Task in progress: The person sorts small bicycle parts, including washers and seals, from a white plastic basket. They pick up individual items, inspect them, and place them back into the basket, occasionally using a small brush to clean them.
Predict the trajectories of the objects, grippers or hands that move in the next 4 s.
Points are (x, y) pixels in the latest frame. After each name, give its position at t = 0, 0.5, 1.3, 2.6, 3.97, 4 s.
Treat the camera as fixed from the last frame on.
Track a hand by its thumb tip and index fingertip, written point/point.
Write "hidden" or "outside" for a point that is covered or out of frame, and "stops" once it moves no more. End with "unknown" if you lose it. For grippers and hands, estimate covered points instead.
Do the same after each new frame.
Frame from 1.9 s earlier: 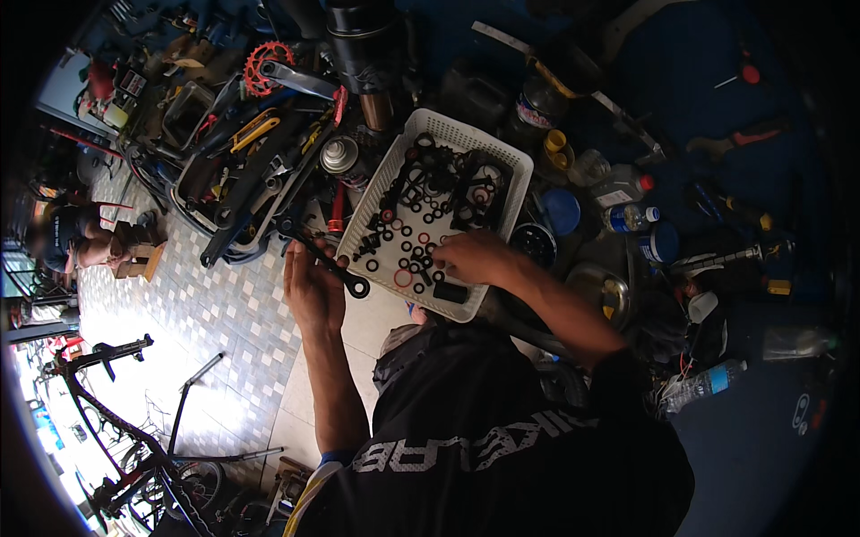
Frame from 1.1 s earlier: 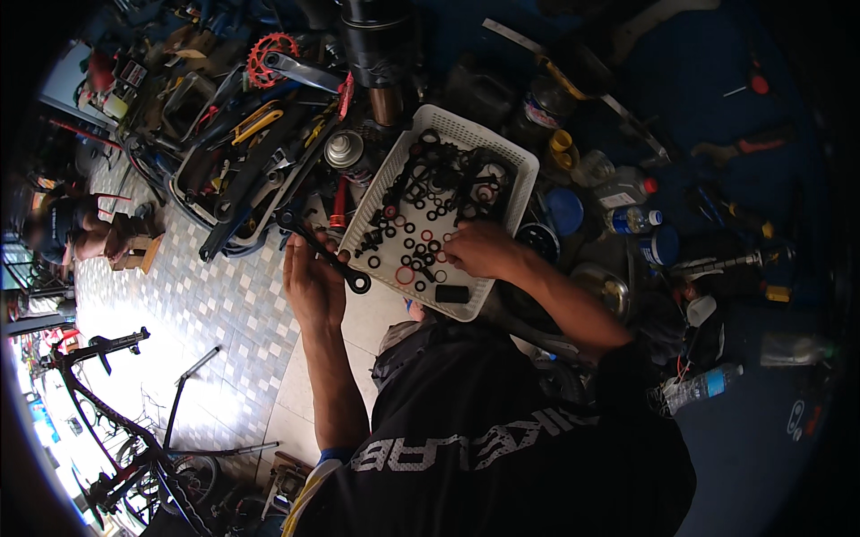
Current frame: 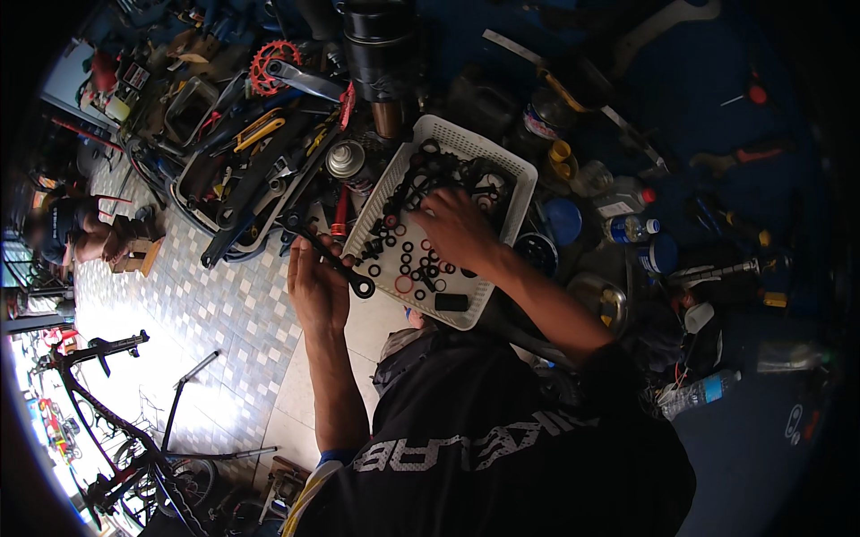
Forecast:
black linkage arm with bearing eyes: (329, 255) (338, 267) (346, 260) (359, 254) (370, 264) (371, 261)
left hand: (301, 243)/(312, 228) (313, 253)/(321, 242) (321, 247)/(328, 237) (336, 238)/(346, 229) (346, 245)/(355, 234) (347, 244)/(356, 233)
right hand: (434, 234)/(415, 217) (420, 217)/(408, 216) (434, 236)/(423, 226) (483, 157)/(491, 136) (423, 231)/(435, 230) (422, 231)/(435, 233)

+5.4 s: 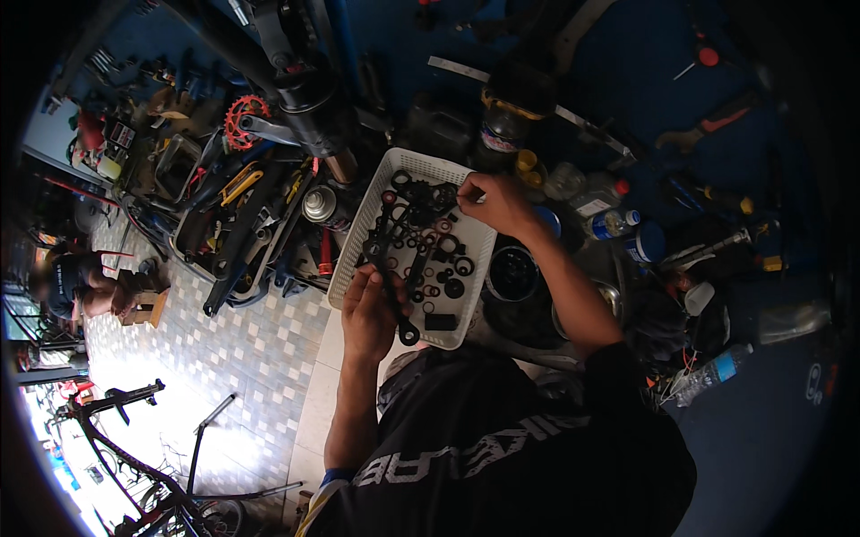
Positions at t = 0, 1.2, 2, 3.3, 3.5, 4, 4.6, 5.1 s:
black linkage arm with bearing eyes: (391, 293) (413, 301) (397, 285) (400, 318) (400, 319) (401, 315) (407, 313) (409, 315)
left hand: (372, 276)/(380, 267) (399, 274)/(407, 277) (399, 275)/(392, 292) (406, 289)/(400, 291) (413, 291)/(406, 291) (422, 291)/(415, 289) (412, 286)/(407, 285) (413, 287)/(406, 290)
right hand: (462, 205)/(462, 199) (425, 260)/(417, 236) (411, 273)/(409, 262) (424, 265)/(408, 244) (425, 268)/(412, 253) (434, 273)/(421, 259) (421, 237)/(413, 234) (445, 267)/(433, 254)

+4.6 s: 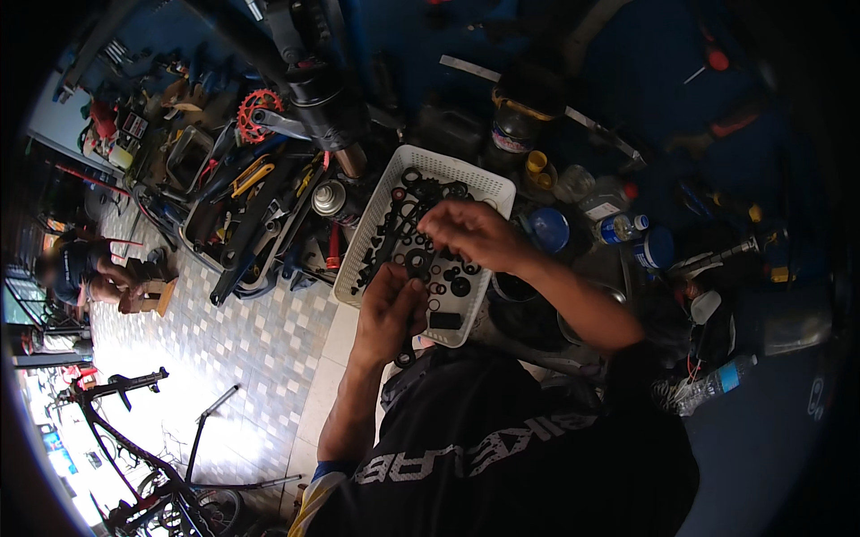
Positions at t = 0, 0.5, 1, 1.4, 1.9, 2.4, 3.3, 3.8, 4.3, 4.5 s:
black linkage arm with bearing eyes: (411, 309) (413, 311) (419, 289) (403, 294) (400, 294) (402, 289) (385, 295) (379, 268) (371, 273) (365, 270)
left hand: (417, 282)/(412, 281) (418, 283)/(411, 286) (425, 293)/(414, 285) (409, 306)/(400, 303) (404, 302)/(394, 303) (406, 297)/(398, 296) (368, 264)/(377, 262) (360, 242)/(366, 225) (355, 243)/(357, 224) (348, 245)/(348, 223)
right hand: (427, 233)/(420, 231) (449, 264)/(438, 250) (433, 274)/(424, 264) (471, 223)/(467, 218) (479, 212)/(471, 206) (467, 201)/(465, 200) (458, 202)/(456, 192) (439, 323)/(426, 312) (427, 329)/(414, 316) (420, 317)/(414, 298)

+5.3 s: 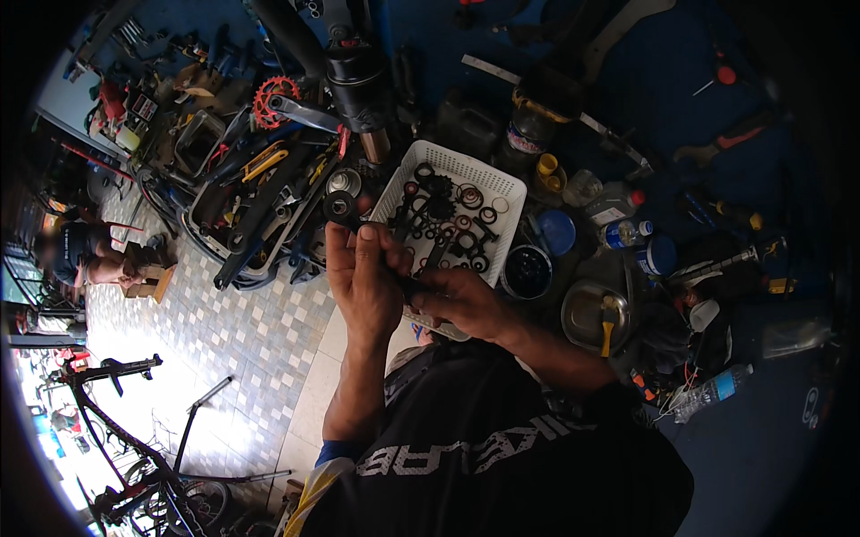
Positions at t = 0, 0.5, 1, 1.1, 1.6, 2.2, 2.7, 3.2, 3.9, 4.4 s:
black linkage arm with bearing eyes: (376, 252) (375, 252) (381, 249) (382, 249) (393, 249) (390, 258) (354, 246) (368, 257) (346, 254) (357, 248)
left hand: (367, 227)/(364, 200) (364, 226)/(364, 200) (373, 221)/(367, 196) (375, 222)/(370, 196) (395, 214)/(395, 193) (373, 214)/(376, 192) (331, 220)/(323, 191) (364, 240)/(336, 202) (319, 227)/(313, 192) (342, 230)/(321, 193)
right hand: (413, 299)/(416, 308) (414, 296)/(409, 302) (425, 295)/(416, 284) (426, 294)/(416, 284) (426, 303)/(433, 295) (409, 295)/(418, 296) (424, 291)/(408, 286) (409, 300)/(406, 291) (410, 303)/(399, 294) (407, 286)/(409, 280)

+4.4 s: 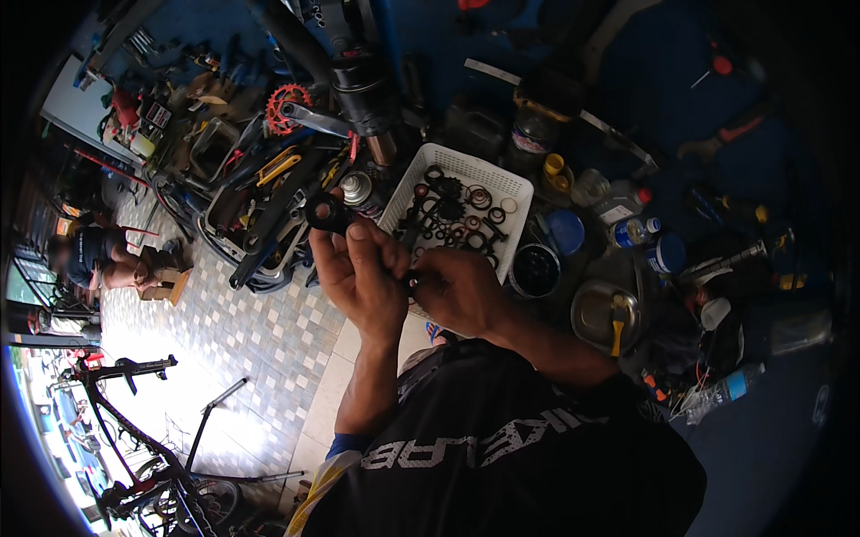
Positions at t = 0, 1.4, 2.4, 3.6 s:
black linkage arm with bearing eyes: (367, 246) (370, 282) (366, 297) (359, 300)
second black linkage arm: (445, 247) (445, 247) (445, 247) (432, 197)
long black linkage arm: (413, 226) (413, 226) (413, 226) (414, 183)
left hand: (351, 227)/(331, 193) (363, 255)/(365, 257) (372, 281)/(361, 278) (365, 280)/(365, 281)
right hand: (415, 283)/(417, 277) (491, 192)/(487, 186) (449, 256)/(433, 241) (455, 230)/(446, 214)

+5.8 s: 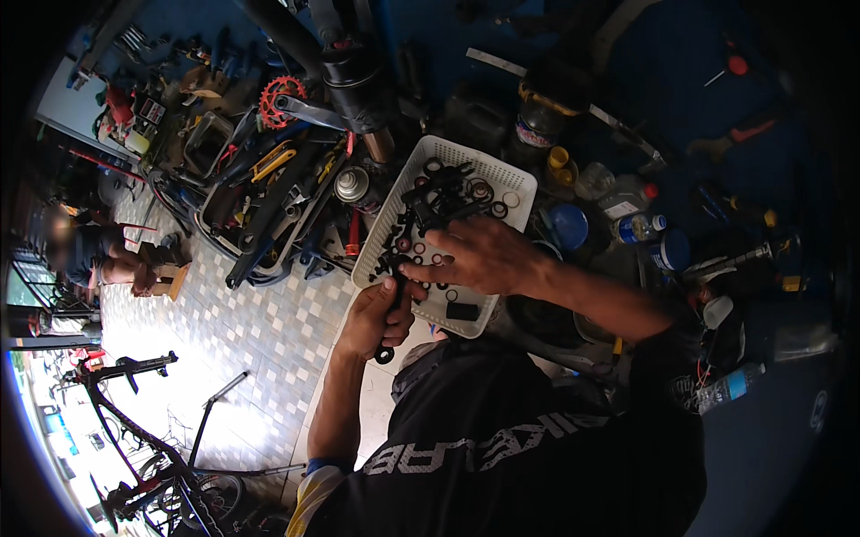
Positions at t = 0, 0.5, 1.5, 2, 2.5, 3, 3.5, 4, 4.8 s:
black linkage arm with bearing eyes: (394, 306) (390, 277) (405, 261) (413, 257) (412, 255) (408, 252) (435, 264) (388, 242) (414, 248)
left hand: (386, 275)/(420, 297) (396, 271)/(402, 269) (413, 262)/(408, 245) (417, 261)/(415, 251) (418, 257)/(416, 250) (417, 256)/(410, 250) (456, 271)/(440, 261) (360, 198)/(390, 218) (412, 222)/(421, 239)
right hand: (450, 265)/(407, 268) (445, 315)/(406, 266) (460, 281)/(428, 245) (451, 297)/(430, 247) (447, 306)/(428, 244) (462, 278)/(432, 243) (513, 226)/(470, 235) (450, 304)/(424, 291) (438, 306)/(404, 284)

